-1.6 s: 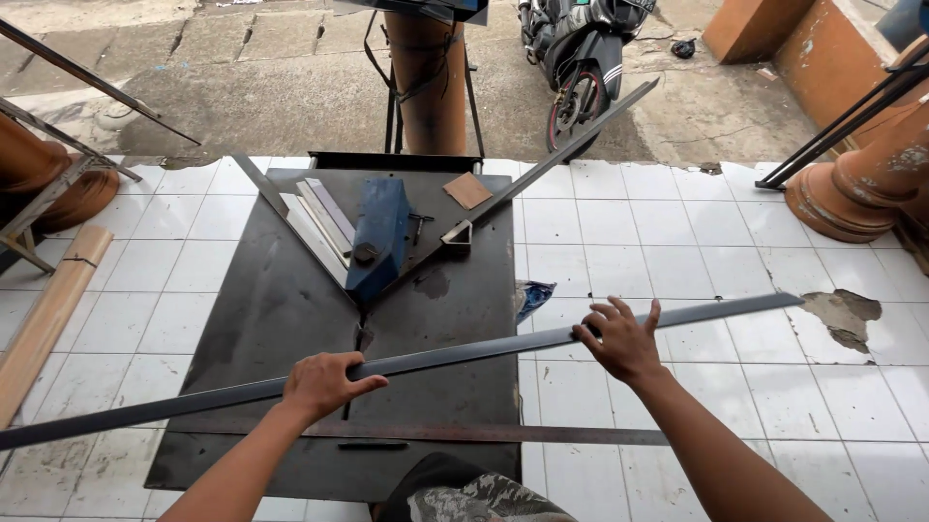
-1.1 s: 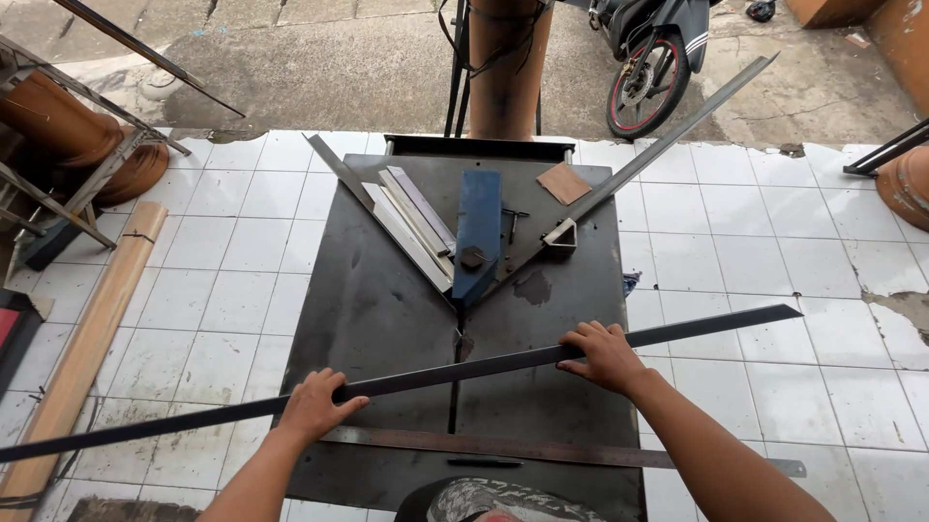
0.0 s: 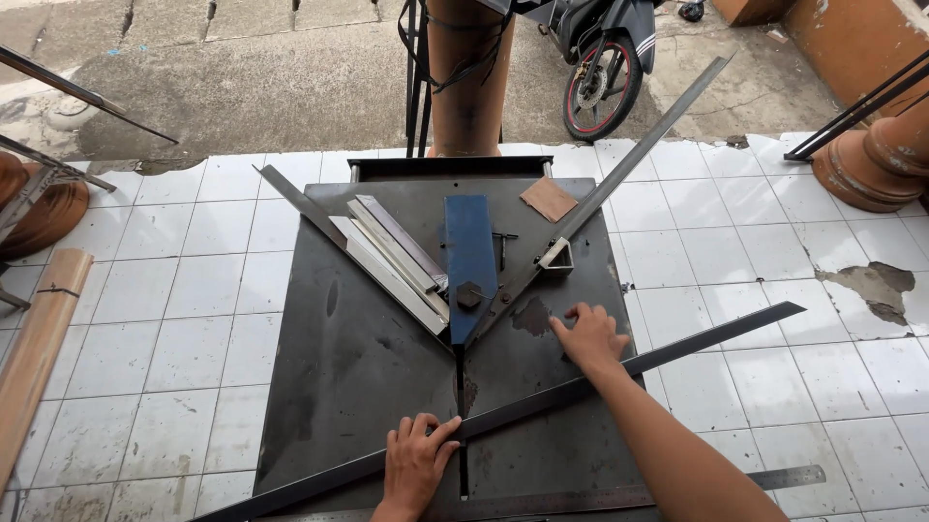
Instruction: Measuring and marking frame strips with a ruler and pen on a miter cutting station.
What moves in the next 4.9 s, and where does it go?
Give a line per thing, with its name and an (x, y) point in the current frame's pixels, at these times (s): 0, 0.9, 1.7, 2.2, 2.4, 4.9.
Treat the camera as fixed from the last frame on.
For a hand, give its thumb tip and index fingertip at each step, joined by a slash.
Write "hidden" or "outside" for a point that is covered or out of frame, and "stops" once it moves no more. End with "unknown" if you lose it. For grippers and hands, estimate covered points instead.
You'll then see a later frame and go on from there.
long dark frame strip: (508, 415) (520, 389) (500, 372) (517, 361) (512, 356) (456, 392)
metal stop block clamp: (556, 258) (553, 260) (547, 253) hidden hidden (590, 223)
left hand: (454, 441)/(458, 418) (446, 432)/(445, 409) (436, 416)/(436, 394) (435, 419)/(434, 395) (436, 416)/(435, 392) outside/(332, 509)
right hand: (552, 318)/(566, 319) (535, 244)/(551, 241) (526, 262)/(534, 237) (525, 256)/(549, 237) (533, 245)/(550, 253) (514, 370)/(517, 335)

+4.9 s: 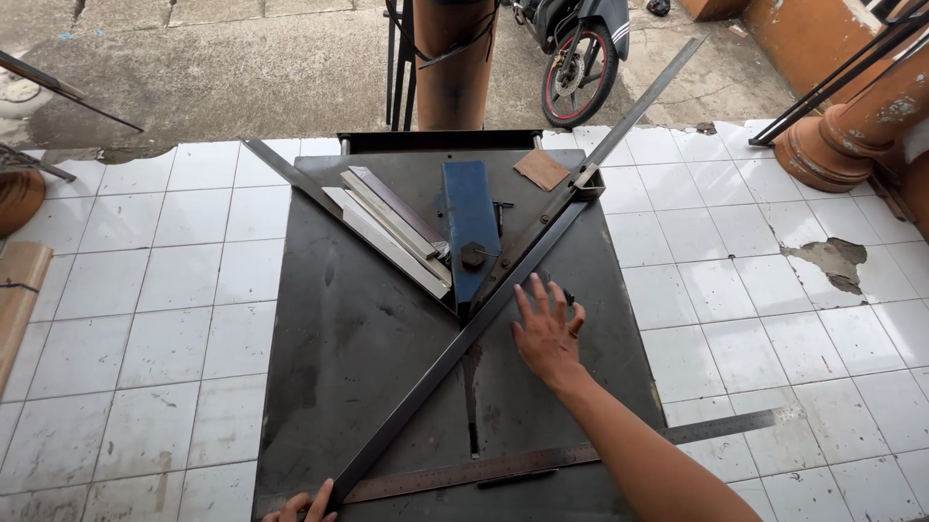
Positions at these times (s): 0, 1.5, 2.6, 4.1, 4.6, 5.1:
long dark frame strip: (453, 355) (426, 368) (430, 367) (425, 371) (419, 379) (419, 376)
left hand: (331, 499)/(331, 473) (432, 373)/(427, 355) stops
right hand: (514, 323)/(516, 289) (492, 308)/(499, 278) stops

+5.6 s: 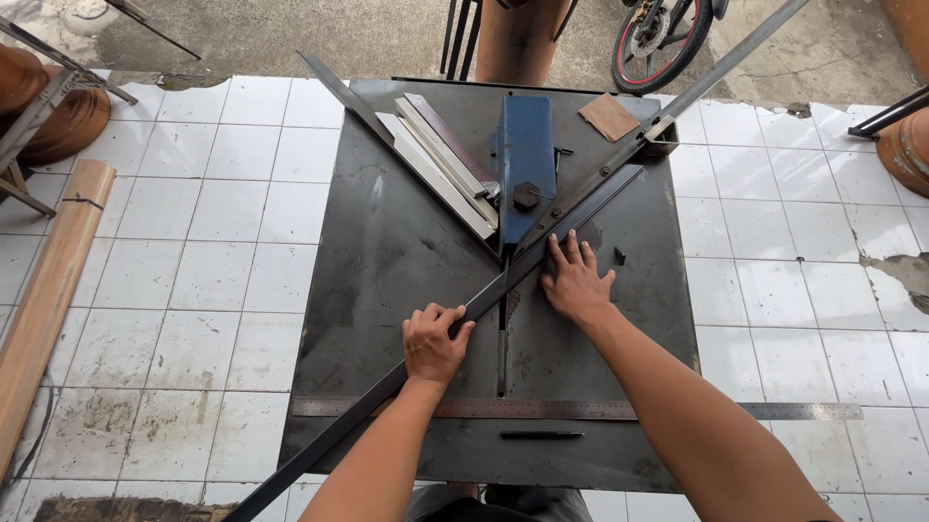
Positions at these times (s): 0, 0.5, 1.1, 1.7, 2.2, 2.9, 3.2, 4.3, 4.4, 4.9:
long dark frame strip: (443, 336) (383, 408) (395, 469) (400, 356) (405, 350) (420, 359) (421, 373) (434, 378) stops
sliding metal saw table: (504, 264) (500, 276) (500, 286) stops
left hand: (470, 323)/(462, 314) (455, 349)/(461, 323) (464, 424)/(499, 377) (642, 377)/(644, 351) (568, 380)/(594, 364) (537, 366)/(553, 351) (538, 382)/(555, 380) (459, 319)/(442, 277) stops
right hand: (544, 275)/(550, 236) (563, 289)/(549, 249) (575, 298)/(551, 260) (561, 302)/(547, 259) (566, 304)/(551, 261) (569, 305)/(554, 261) (574, 304)/(550, 263) (548, 288)/(539, 273) (546, 288)/(536, 271) (548, 285)/(539, 280)

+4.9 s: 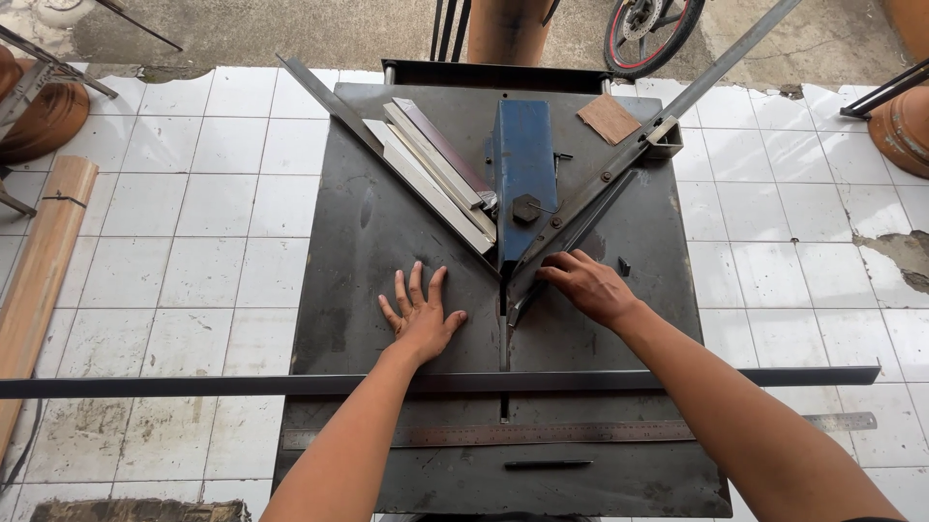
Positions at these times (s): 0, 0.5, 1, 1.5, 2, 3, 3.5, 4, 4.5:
short dark mitered frame piece: (576, 239) (576, 233) (574, 233) (574, 233) (571, 214) (575, 229) (580, 243) (575, 235) (572, 232)
sliding metal saw table: (502, 277) (502, 277) (502, 277) (502, 277) (502, 255) (503, 276) stops
left hand: (464, 314)/(443, 270) (463, 315)/(443, 270) (464, 313)/(444, 270) (463, 313)/(443, 269) (464, 289)/(445, 249) (463, 307)/(443, 267) stops
right hand: (553, 278)/(544, 273) (548, 273)/(544, 256) (539, 293)/(545, 253) (535, 298)/(544, 256) (534, 271)/(543, 231) (540, 286)/(545, 249) (550, 288)/(536, 273) (545, 279)/(533, 261) (531, 295)/(540, 254)

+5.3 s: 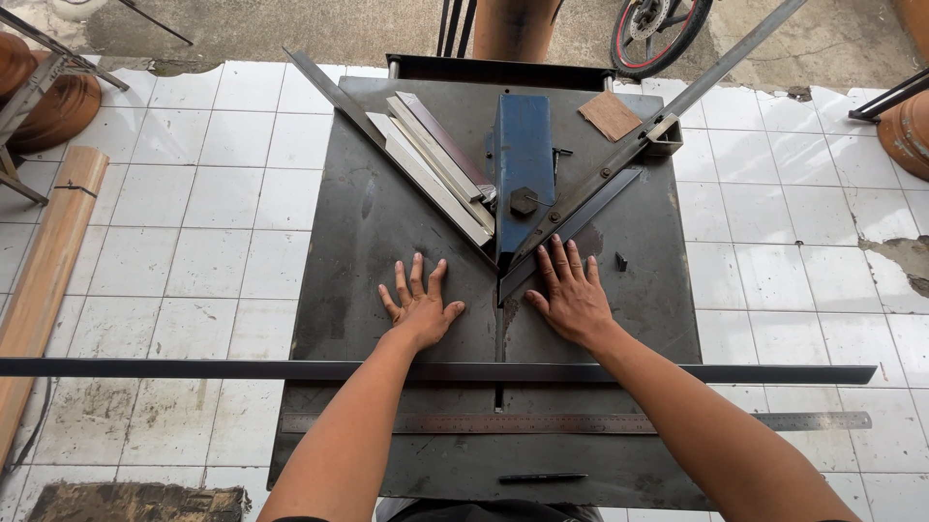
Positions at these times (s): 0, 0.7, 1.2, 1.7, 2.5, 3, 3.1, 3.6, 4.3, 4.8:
short dark mitered frame piece: (570, 231) (568, 192) (570, 223) (571, 255) (572, 232) (570, 228) (569, 228) (570, 228) (569, 203) (569, 211)
sliding metal saw table: (499, 273) (500, 232) (499, 264) (499, 270) (499, 270) (499, 270) (499, 270) (499, 270) (499, 244) (498, 251)
left hand: (461, 303)/(442, 263) (462, 262)/(444, 226) (460, 294)/(443, 257) (461, 300)/(442, 261) (460, 300)/(442, 261) (460, 300)/(441, 261) (459, 300)/(441, 261) (459, 299)/(441, 261) (459, 274)/(441, 238) (460, 281)/(442, 246)
right hand: (527, 292)/(539, 249) (524, 249)/(537, 210) (525, 282)/(538, 242) (543, 281)/(531, 267) (540, 288)/(546, 252) (530, 283)/(543, 242) (529, 283)/(544, 242) (528, 282)/(542, 242) (527, 254)/(541, 217) (527, 263)/(541, 226)

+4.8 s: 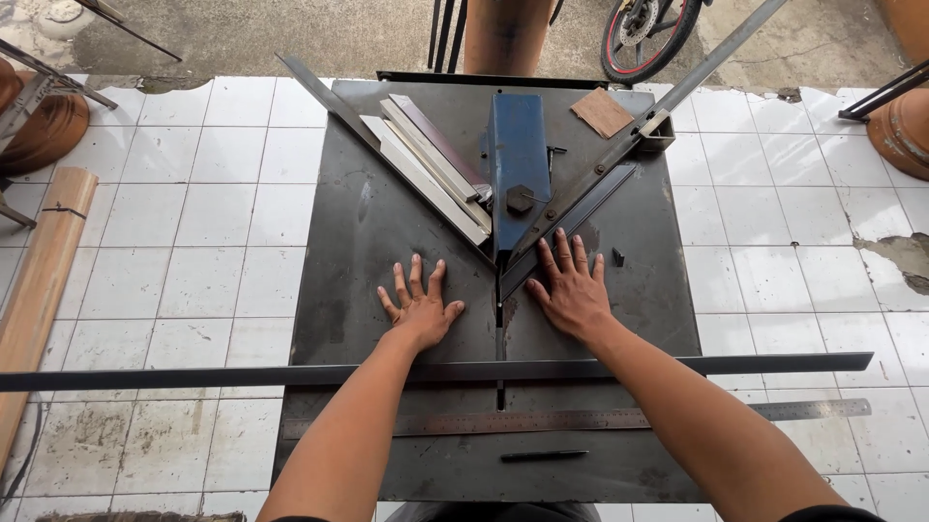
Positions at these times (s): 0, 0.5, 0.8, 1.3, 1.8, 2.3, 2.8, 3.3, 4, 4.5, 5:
short dark mitered frame piece: (568, 226) (568, 237) (569, 238) (567, 237) (570, 194) (570, 223) (584, 210) (567, 234) (557, 234) stops
metal stop block clamp: (655, 132) (655, 132) (655, 132) (655, 132) (655, 132) (655, 132) (655, 132) (655, 132) (699, 91) (708, 94) (719, 100)
sliding metal saw table: (498, 268) (497, 279) (497, 279) (497, 279) (500, 238) (490, 262) stops
left hand: (460, 300)/(440, 264) (459, 310)/(439, 272) (459, 311)/(439, 274) (459, 312)/(439, 274) (463, 265)/(443, 232) (440, 277)/(432, 259) (628, 225)/(616, 198) (606, 210)/(602, 213) stops
right hand: (527, 280)/(540, 241) (528, 291)/(541, 251) (529, 291)/(541, 251) (529, 291)/(541, 251) (528, 246)/(541, 208) (531, 280)/(541, 240) (560, 270)/(562, 252) (649, 208)/(651, 216) (620, 132)/(624, 128) (637, 109)/(639, 110) (630, 108)/(635, 104)

